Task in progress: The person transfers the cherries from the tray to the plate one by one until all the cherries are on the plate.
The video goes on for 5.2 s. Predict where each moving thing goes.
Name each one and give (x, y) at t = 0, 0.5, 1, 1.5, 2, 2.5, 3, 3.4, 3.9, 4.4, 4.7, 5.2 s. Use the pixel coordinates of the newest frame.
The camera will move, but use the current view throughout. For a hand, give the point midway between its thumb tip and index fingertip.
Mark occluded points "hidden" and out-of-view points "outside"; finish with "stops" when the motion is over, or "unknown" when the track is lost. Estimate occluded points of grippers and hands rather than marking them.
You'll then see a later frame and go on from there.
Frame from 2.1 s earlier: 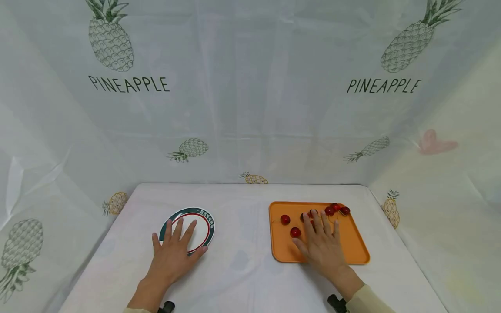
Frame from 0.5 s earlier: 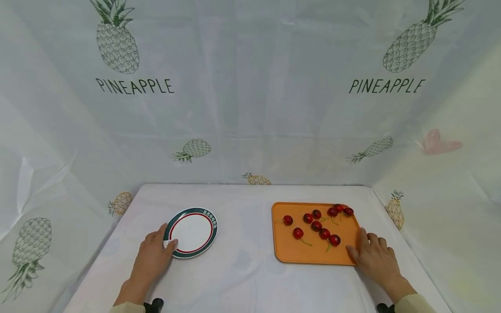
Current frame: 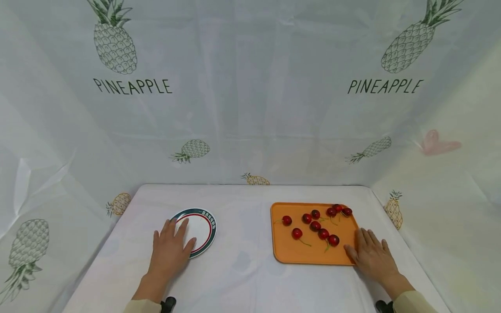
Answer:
orange tray: (319, 234) (310, 235) (282, 238) (272, 239) stops
left hand: (188, 234) (250, 248) (253, 266) (240, 268) (233, 260) (164, 223) (161, 227) (168, 238) stops
right hand: (356, 241) (347, 244) (321, 248) (312, 249) unknown

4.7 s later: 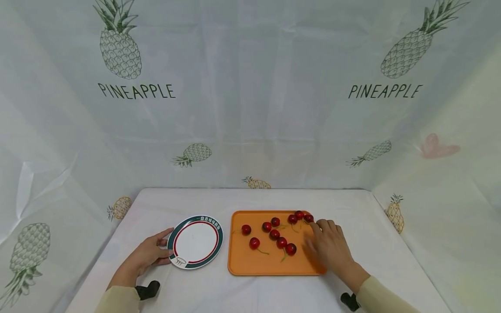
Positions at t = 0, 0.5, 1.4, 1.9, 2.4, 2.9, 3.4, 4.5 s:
red cherry: (266, 227) (266, 227) (266, 227) (265, 226) (265, 224) (266, 222) (261, 219) (223, 221)
right hand: (313, 236) (299, 228) (286, 228) (287, 229) (283, 232) (281, 232) (279, 228) (241, 228)

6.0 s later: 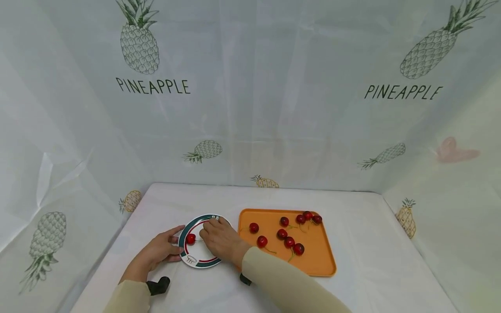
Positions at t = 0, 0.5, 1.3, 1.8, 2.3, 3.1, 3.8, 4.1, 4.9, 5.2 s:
right hand: (204, 241) (204, 242) (212, 235) (237, 225) (266, 219) (317, 228) (312, 235) stops

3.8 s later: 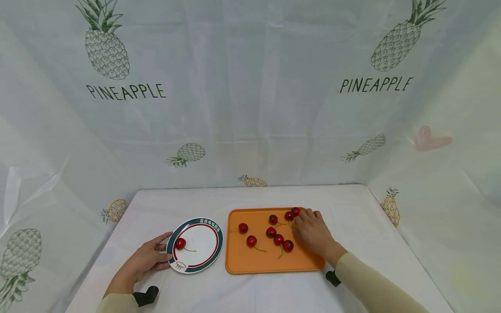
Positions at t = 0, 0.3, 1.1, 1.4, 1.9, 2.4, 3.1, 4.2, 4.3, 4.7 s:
red cherry: (289, 216) (289, 216) (289, 216) (289, 216) (289, 216) (289, 217) (286, 216) (222, 217) (209, 222) (190, 230)
right hand: (300, 230) (300, 231) (298, 230) (297, 230) (297, 231) (297, 231) (298, 226) (233, 231) (221, 234) (201, 241)

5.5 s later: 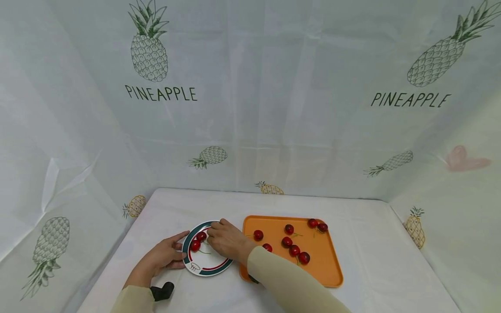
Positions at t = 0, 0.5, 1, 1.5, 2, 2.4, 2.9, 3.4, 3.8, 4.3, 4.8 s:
dark red cherry: (289, 229) (289, 229) (289, 229) (289, 229) (289, 229) (289, 229) (289, 229) (289, 229) (290, 229) (290, 225) (279, 221)
right hand: (212, 248) (213, 247) (230, 243) (291, 238) (314, 239) (310, 237) (309, 238) (310, 237) (309, 237) (311, 232) (298, 230)

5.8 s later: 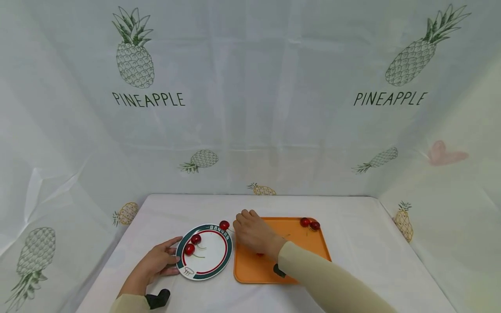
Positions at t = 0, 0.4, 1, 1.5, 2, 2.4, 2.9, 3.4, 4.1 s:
dark red cherry: (224, 225) (212, 230) (206, 233) stops
right hand: (239, 234) (224, 240) (218, 242) (214, 243) (214, 240) (219, 234) (246, 229) (276, 234) (297, 235)

